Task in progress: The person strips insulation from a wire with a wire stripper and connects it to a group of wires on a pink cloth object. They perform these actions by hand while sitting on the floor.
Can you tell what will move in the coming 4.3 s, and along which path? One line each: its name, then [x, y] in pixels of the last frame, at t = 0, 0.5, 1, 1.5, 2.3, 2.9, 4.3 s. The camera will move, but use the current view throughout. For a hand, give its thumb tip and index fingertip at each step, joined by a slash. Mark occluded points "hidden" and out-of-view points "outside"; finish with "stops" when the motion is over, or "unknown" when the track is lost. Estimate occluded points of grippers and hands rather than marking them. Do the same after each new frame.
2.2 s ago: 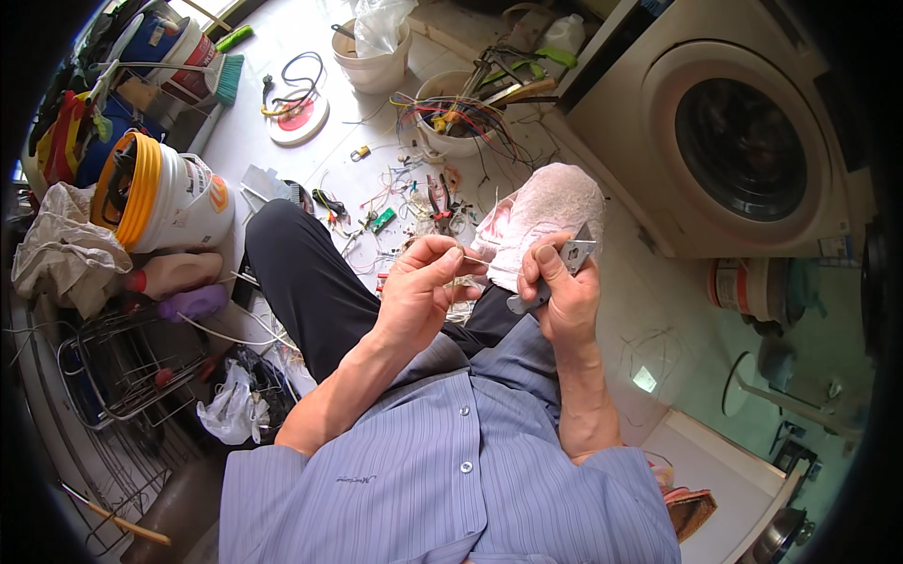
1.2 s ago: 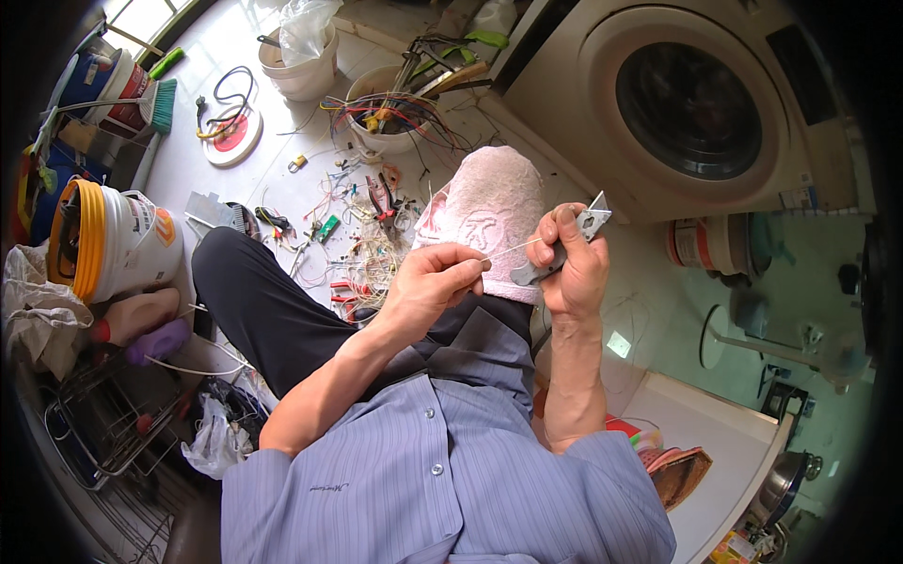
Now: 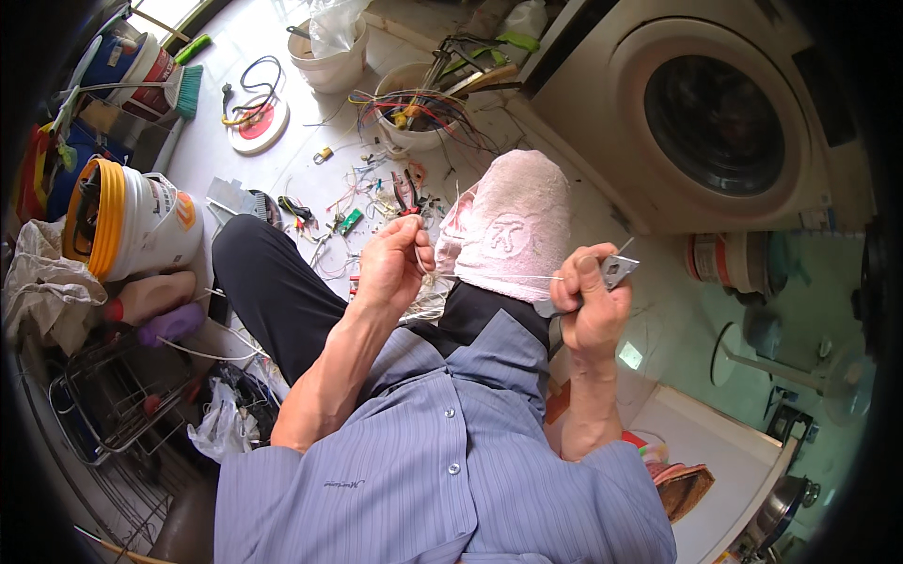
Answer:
gray utility knife: [593, 282] [648, 265] [647, 266] [664, 263] [547, 266] [534, 268] [539, 268]
thin white wire: [494, 276] [522, 256] [557, 253] [503, 253] [510, 270] [498, 258] [481, 283]
left hand: [412, 215]/[420, 221] [392, 203]/[396, 205] [492, 258]/[496, 248] [501, 259]/[501, 264] [500, 285]/[504, 281] [479, 273]/[483, 268] [460, 289]/[473, 283]
right hand: [589, 254]/[581, 262] [649, 237]/[645, 246] [655, 240]/[650, 245] [650, 243]/[647, 239] [531, 243]/[522, 256] [525, 241]/[518, 249] [522, 244]/[518, 251]

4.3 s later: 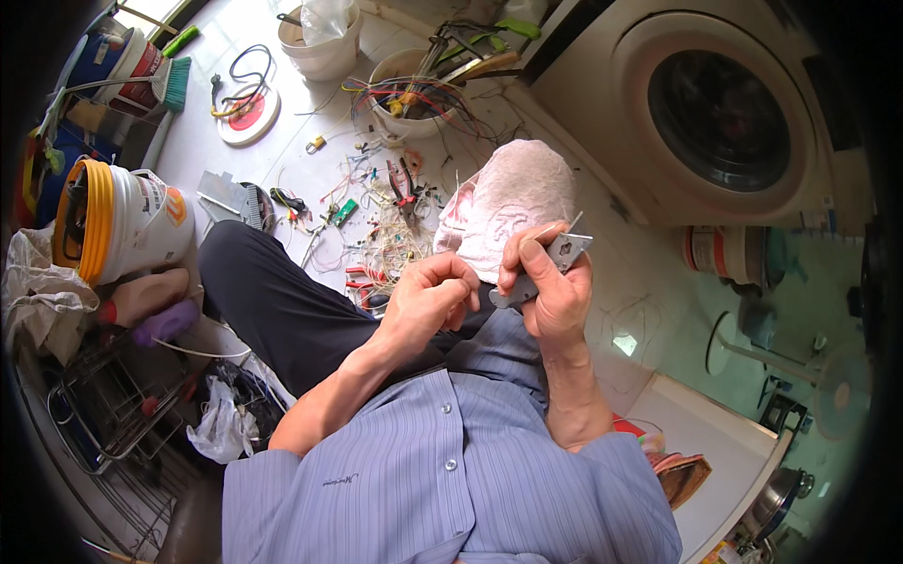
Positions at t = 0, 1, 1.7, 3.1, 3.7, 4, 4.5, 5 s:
gray utility knife: [547, 266] [517, 272] [516, 278] [668, 224] [717, 222] [719, 248] [697, 257] [565, 283]
thin white wire: [487, 281] [478, 281] [476, 286] [480, 286] [477, 252] [463, 242] [486, 241] [415, 258]
left hand: [464, 285]/[477, 279] [465, 288]/[476, 296] [460, 285]/[471, 296] [436, 304]/[440, 310] [409, 267]/[410, 267] [364, 255]/[363, 257] [369, 257]/[374, 262] [403, 262]/[413, 271]
right hand: [530, 241]/[526, 248] [496, 258]/[494, 266] [500, 257]/[499, 265] [682, 190]/[680, 197] [731, 197]/[730, 199] [733, 227]/[731, 229] [711, 233]/[707, 234] [559, 251]/[538, 260]

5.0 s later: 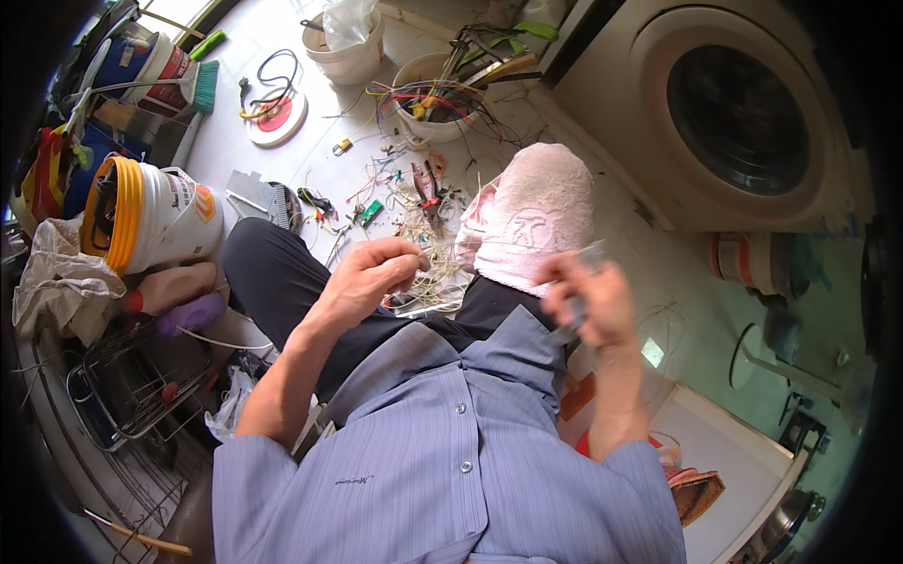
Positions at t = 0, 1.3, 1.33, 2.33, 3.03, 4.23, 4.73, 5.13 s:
gray utility knife: [580, 286] [510, 240] [514, 240] [582, 221] [566, 221] [587, 240] [621, 200] [625, 220]
thin white wire: [430, 257] [489, 258] [490, 258] [411, 213] [372, 248] [499, 262] [546, 234] [532, 226]
left hand: [418, 260]/[428, 270] [469, 279]/[480, 290] [468, 278]/[479, 291] [240, 195]/[250, 193] [209, 277]/[200, 264] [478, 282]/[476, 276] [522, 244]/[521, 251] [525, 228]/[524, 244]
right hand: [575, 253]/[554, 263] [505, 212]/[492, 213] [507, 212]/[494, 213] [587, 188]/[574, 187] [565, 184]/[551, 185] [592, 200]/[571, 196] [609, 191]/[602, 189] [618, 212]/[620, 213]

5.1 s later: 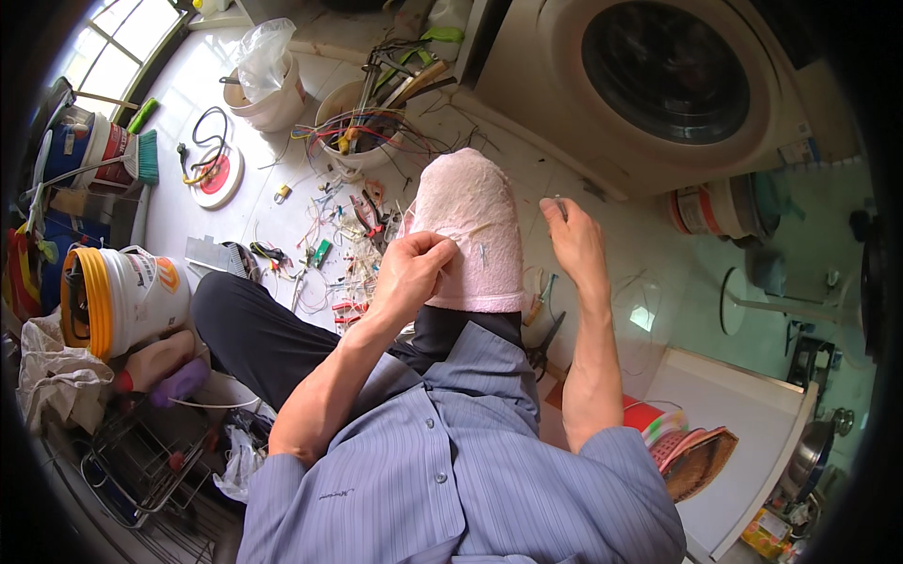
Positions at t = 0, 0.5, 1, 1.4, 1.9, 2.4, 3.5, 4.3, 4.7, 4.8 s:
gray utility knife: [560, 207] [490, 252] [482, 253] [482, 254] [489, 250] [479, 258] [516, 285] [475, 286] stops
thin white wire: [460, 240] [464, 246] [463, 248] [462, 249] [456, 259] [461, 255] [459, 274] [439, 281] [445, 273] [449, 267]
left hand: [453, 244]/[456, 260] [457, 248]/[456, 256] [456, 250]/[454, 255] [451, 257]/[449, 263] [437, 268]/[438, 273] [456, 259]/[454, 267] [439, 283]/[444, 290] [428, 267]/[440, 270] [435, 273]/[439, 273] [438, 273]/[443, 270]
right hand: [550, 203]/[555, 201] [489, 265]/[497, 241] [486, 268]/[491, 246] [486, 268]/[490, 248] [490, 263]/[497, 243] [484, 272]/[488, 250] [494, 260]/[482, 271] [441, 287]/[440, 284] [445, 282]/[444, 283] [447, 279]/[445, 280]

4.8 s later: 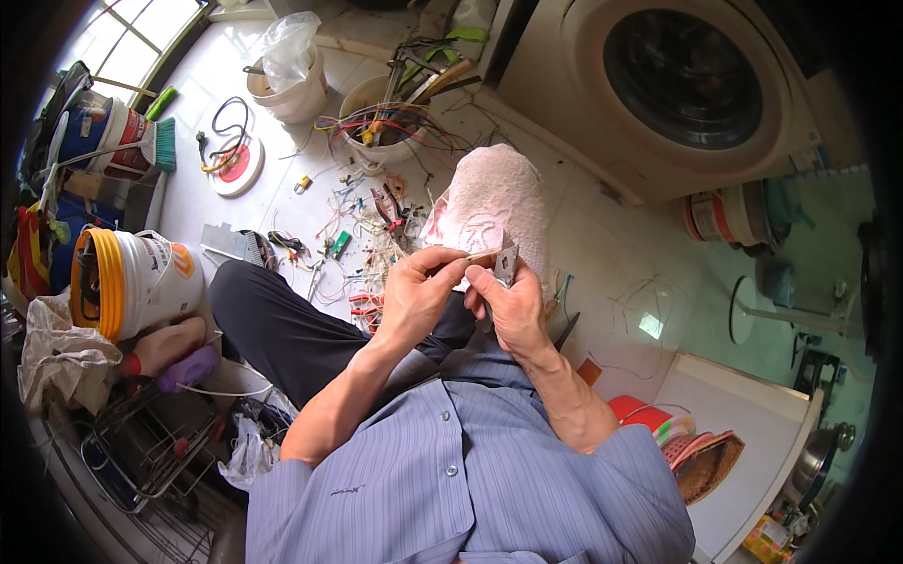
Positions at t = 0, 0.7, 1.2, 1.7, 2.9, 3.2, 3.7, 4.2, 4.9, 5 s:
gray utility knife: [504, 271] [507, 272] [525, 280] [619, 244] [631, 198] [620, 201] [598, 174] [619, 184] [595, 185] [587, 183]
thin white wire: [476, 257] [471, 264] [435, 229] [470, 247] [515, 237] [526, 236] [534, 201] [542, 211] [526, 240] [522, 236]
left hand: [465, 262]/[469, 260] [459, 261]/[465, 265] [360, 203]/[368, 209] [193, 238]/[199, 236] [150, 271]/[159, 275] [148, 303]/[150, 307] [297, 426]/[294, 423] [489, 249]/[491, 231] [496, 276]/[494, 286] [490, 275]/[492, 282]
right hand: [474, 268]/[471, 270] [482, 263]/[473, 269] [508, 266]/[505, 264] [615, 218]/[613, 220] [627, 173]/[629, 176] [618, 173]/[617, 178] [608, 150]/[602, 153] [619, 155]/[612, 158] [592, 158]/[593, 163] [582, 156]/[580, 160]

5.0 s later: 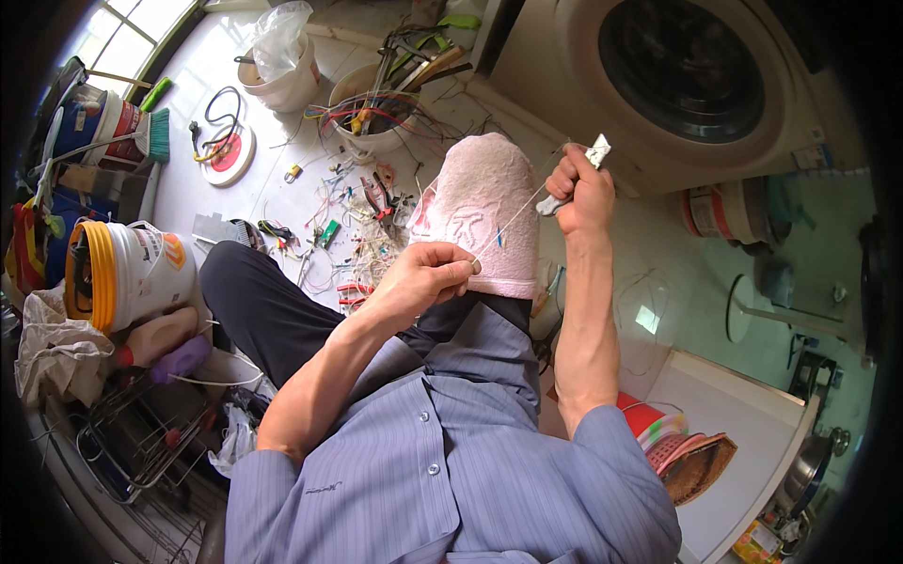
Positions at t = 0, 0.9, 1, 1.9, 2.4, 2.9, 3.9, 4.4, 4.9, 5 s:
gray utility knife: [577, 173] [548, 226] [565, 215] [566, 193] [543, 201] [566, 175] [501, 203] stops
thin white wire: [506, 227] [468, 256] [466, 253] [319, 257] [455, 225] [496, 209] [480, 212] [473, 212] [463, 227] [460, 230]
left hand: [472, 267]/[474, 274] [430, 289]/[432, 294] [403, 295]/[406, 299] [197, 327]/[195, 320] [428, 223]/[438, 208] [465, 239]/[466, 249] [464, 237]/[462, 246] [459, 229]/[460, 236] [444, 255]/[443, 265] [438, 263]/[437, 272]
right hand: [572, 145]/[570, 149] [523, 206]/[520, 217] [545, 192]/[541, 204] [554, 170]/[553, 177] [527, 175]/[522, 189] [554, 153]/[551, 162] [498, 218]/[507, 194] stops

